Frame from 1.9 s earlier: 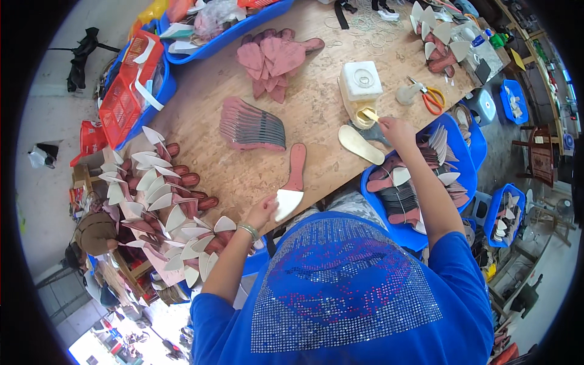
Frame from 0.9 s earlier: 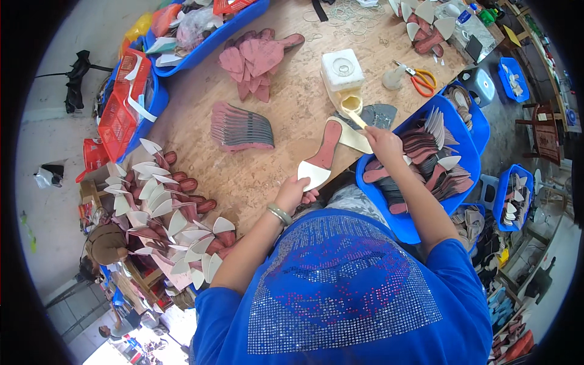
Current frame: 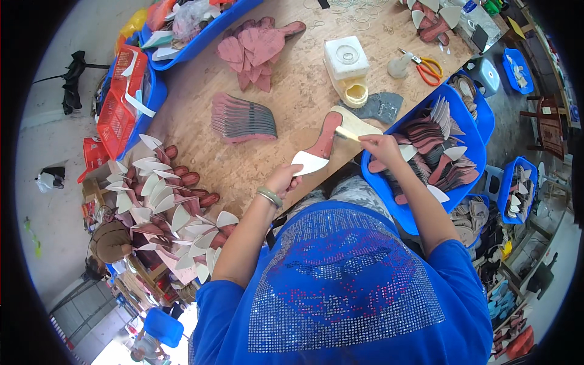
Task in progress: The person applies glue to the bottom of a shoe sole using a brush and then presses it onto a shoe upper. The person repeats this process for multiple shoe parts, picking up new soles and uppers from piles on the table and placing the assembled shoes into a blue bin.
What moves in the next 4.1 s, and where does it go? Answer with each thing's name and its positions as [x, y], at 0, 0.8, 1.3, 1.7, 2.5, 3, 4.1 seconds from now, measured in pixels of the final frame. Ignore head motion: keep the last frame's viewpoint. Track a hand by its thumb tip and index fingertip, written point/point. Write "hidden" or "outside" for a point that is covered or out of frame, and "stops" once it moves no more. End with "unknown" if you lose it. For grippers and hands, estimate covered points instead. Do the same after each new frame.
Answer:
cream-handled glue brush: [350, 135] [328, 138] [325, 138] [312, 148] [350, 117] [329, 161] [357, 121]
left hand: [302, 166]/[304, 171] [304, 165]/[306, 169] [303, 166]/[306, 169] [303, 164]/[305, 169] [300, 162]/[301, 167] [296, 155]/[298, 154] [306, 165]/[304, 151]
right hand: [363, 144]/[362, 140] [341, 145]/[339, 141] [338, 144]/[337, 140] [330, 151]/[328, 147] [361, 126]/[360, 122] [351, 160]/[346, 160] [370, 124]/[369, 121]

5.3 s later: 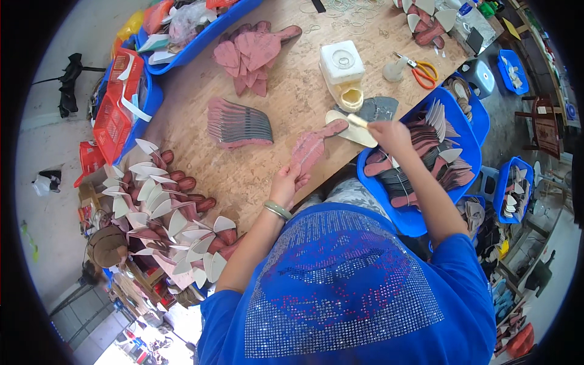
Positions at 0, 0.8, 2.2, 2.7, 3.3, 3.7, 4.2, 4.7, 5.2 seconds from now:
cream-handled glue brush: [360, 122] [357, 135] [355, 137] [336, 152] [351, 135] [379, 130] [372, 110] [360, 98] [357, 99]
pink shoe sole with white toe: [313, 146] [310, 147] [314, 147] [312, 147] [243, 78] [243, 51] stops
pink shoe sole with white toe: hidden hidden hidden hidden hidden hidden [246, 154] [277, 157] [279, 158]
pink shoe sole with white toe: hidden hidden hidden hidden hidden hidden [248, 157] [279, 159] [281, 161]
left hand: [298, 165]/[302, 165] [295, 164]/[297, 165] [297, 161]/[300, 165] [297, 162]/[301, 166] [230, 99]/[235, 98] [216, 127]/[209, 117] [214, 162]/[215, 154] [258, 172]/[253, 162] [277, 188]/[255, 169]
right hand: [373, 130]/[372, 127] [366, 142]/[367, 139] [364, 148]/[364, 144] [351, 168]/[349, 161] [368, 151]/[362, 144] [393, 146]/[389, 139] [386, 122]/[385, 117] [369, 104]/[369, 102] [368, 103]/[370, 105]

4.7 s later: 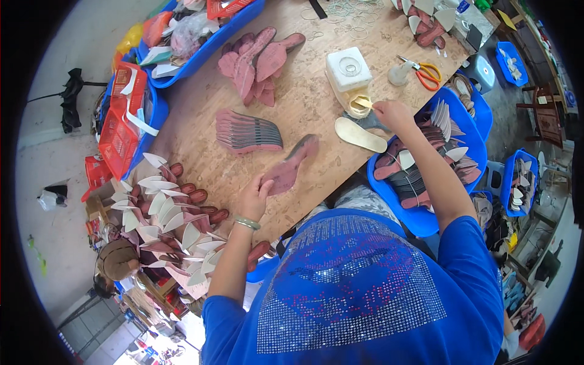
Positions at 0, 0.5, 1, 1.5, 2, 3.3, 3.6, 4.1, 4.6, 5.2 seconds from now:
cream-handled glue brush: [367, 104] [364, 105] [373, 110] [357, 156] [365, 144] [367, 137] [353, 153] [364, 134] [364, 104] [360, 153]
pink shoe sole with white toe: [288, 167] [290, 167] [302, 170] [323, 161] [320, 161] [323, 157] [324, 155] [312, 149] [332, 156] [327, 157]
left hand: [271, 184]/[265, 174] [289, 197]/[267, 180] [286, 188]/[288, 179] [311, 172]/[316, 174] [306, 172]/[310, 177] [310, 171]/[310, 170] [313, 170]/[306, 160] [306, 174]/[298, 161] [317, 175]/[321, 177] [310, 171]/[314, 173]
right hand: [376, 109]/[376, 107] [375, 109]/[377, 110] [384, 116]/[384, 115] [376, 167]/[372, 162] [376, 155]/[375, 152] [375, 145]/[375, 142] [364, 163]/[361, 157] [375, 147]/[373, 142] [373, 111]/[374, 112] [374, 161]/[371, 157]

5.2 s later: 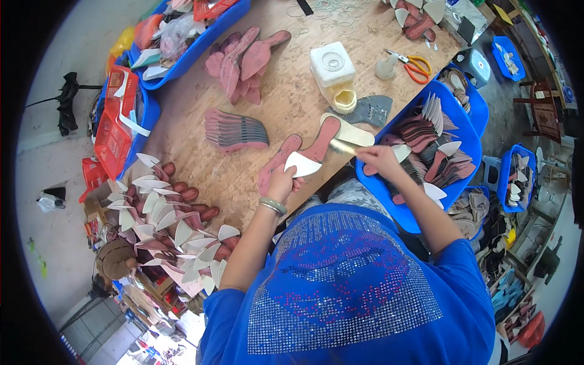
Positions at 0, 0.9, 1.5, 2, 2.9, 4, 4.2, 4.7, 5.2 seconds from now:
cream-handled glue brush: [346, 149] [329, 130] [319, 149] [350, 132] [333, 138] [353, 99] stops
pink shoe sole with white toe: [312, 152] [311, 154] [314, 154] [314, 155] [314, 156] [226, 67] [198, 58] [243, 63] [243, 63]
left hand: [295, 168]/[300, 170] [294, 168]/[298, 171] [298, 169]/[301, 171] [295, 168]/[299, 169] [300, 171]/[299, 165] [210, 105]/[213, 95] [197, 89]/[193, 79] [255, 117]/[257, 105] [277, 192]/[264, 184]
right hand: [360, 156]/[358, 152] [342, 137]/[340, 133] [333, 156]/[331, 151] [360, 141]/[360, 137] [345, 145]/[345, 140] [365, 106]/[365, 103] [368, 105]/[368, 102] [371, 109]/[371, 106] [369, 108]/[369, 107]

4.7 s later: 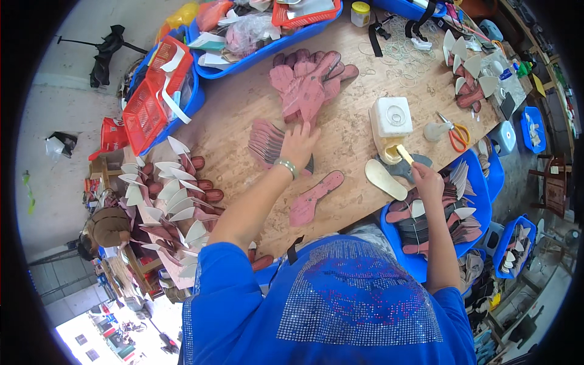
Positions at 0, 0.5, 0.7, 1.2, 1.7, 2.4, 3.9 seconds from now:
cream-handled glue brush: [407, 156] [404, 157] [399, 153] [404, 172] [374, 193] [373, 187] [398, 160]
pink shoe sole with white toe: [313, 196] [315, 195] [324, 199] [352, 199] [345, 196] [349, 194] [354, 194]
left hand: [309, 144]/[314, 133] [303, 217]/[292, 206] [305, 219]/[304, 212] [337, 208]/[340, 205] [330, 211]/[335, 209] [326, 201]/[325, 198] [337, 208]/[338, 210]
right hand: [415, 169]/[416, 165] [413, 167]/[413, 165] [407, 160]/[407, 159] [414, 181]/[413, 177] [385, 205]/[385, 200] [383, 197]/[382, 193] [407, 170]/[407, 169]

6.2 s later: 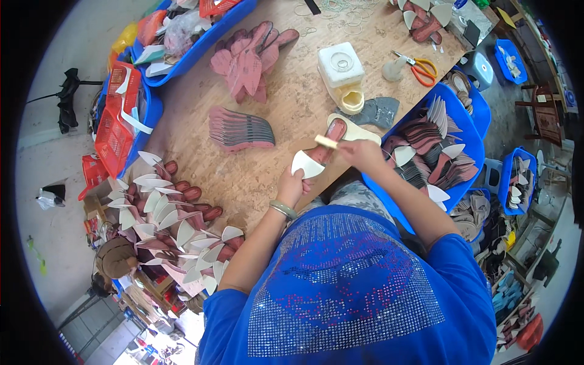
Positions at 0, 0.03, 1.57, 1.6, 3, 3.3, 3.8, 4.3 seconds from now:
cream-handled glue brush: [329, 143] [333, 139] [328, 155] [326, 151] [379, 123] [368, 107] [358, 101] [345, 157]
pink shoe sole with white toe: [318, 152] [318, 152] [319, 156] [320, 156] [251, 59] stops
pink shoe sole with white toe: hidden hidden hidden hidden [247, 145] [243, 151] [296, 159] [316, 160]
left hand: [303, 170]/[307, 169] [302, 170]/[306, 169] [305, 172]/[309, 172] [305, 172]/[310, 172] [225, 148]/[216, 137] [219, 155]/[216, 143] [273, 176]/[275, 174] [303, 176]/[308, 175]
right hand: [341, 152]/[341, 147] [346, 149]/[345, 143] [343, 166]/[339, 163] [340, 164]/[337, 160] [390, 136]/[388, 131] [381, 118]/[381, 114] [370, 109]/[371, 110] [363, 167]/[359, 161]

